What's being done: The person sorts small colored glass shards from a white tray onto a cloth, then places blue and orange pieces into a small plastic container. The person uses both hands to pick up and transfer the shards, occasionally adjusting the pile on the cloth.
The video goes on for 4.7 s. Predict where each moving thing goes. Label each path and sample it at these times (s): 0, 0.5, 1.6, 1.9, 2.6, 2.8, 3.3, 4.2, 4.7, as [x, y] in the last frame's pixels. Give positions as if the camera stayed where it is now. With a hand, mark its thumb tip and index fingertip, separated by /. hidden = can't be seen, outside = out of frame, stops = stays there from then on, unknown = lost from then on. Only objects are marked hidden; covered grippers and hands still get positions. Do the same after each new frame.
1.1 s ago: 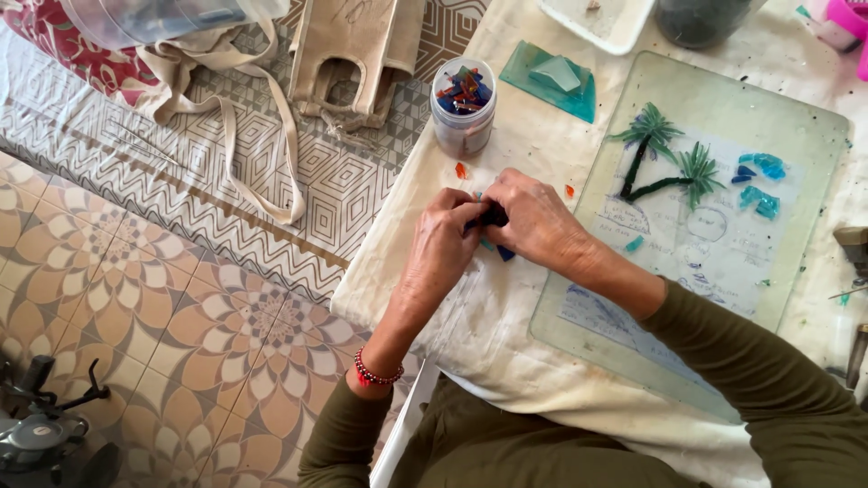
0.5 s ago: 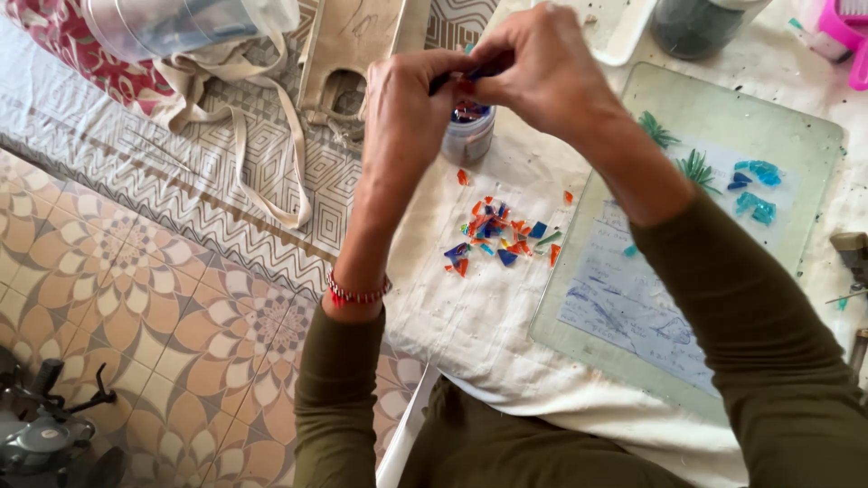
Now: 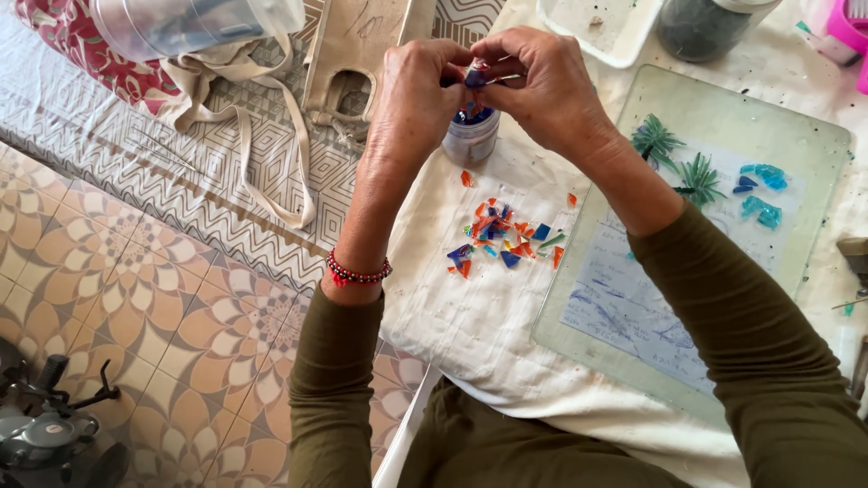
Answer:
small clear plastic container: [471, 134] [471, 134] [461, 99] [468, 98] [466, 109] [454, 100] [464, 109] stops
handful of mostly dark blue glass shards: [476, 73] [470, 90] hidden hidden hidden hidden hidden hidden hidden
left hand: [454, 93]/[484, 65] [462, 101]/[470, 49] [509, 128]/[435, 68] [504, 130]/[442, 71] [494, 136]/[438, 83] [489, 130]/[425, 74] [461, 177]/[445, 148] [465, 282]/[458, 226] [494, 233]/[501, 218]
right hand: [477, 92]/[468, 54] [483, 91]/[461, 30] [502, 123]/[538, 8] [506, 135]/[513, 32] [528, 122]/[516, 108] [562, 165]/[556, 165] [570, 203]/[549, 196] [542, 254]/[526, 208] [495, 235]/[488, 213]

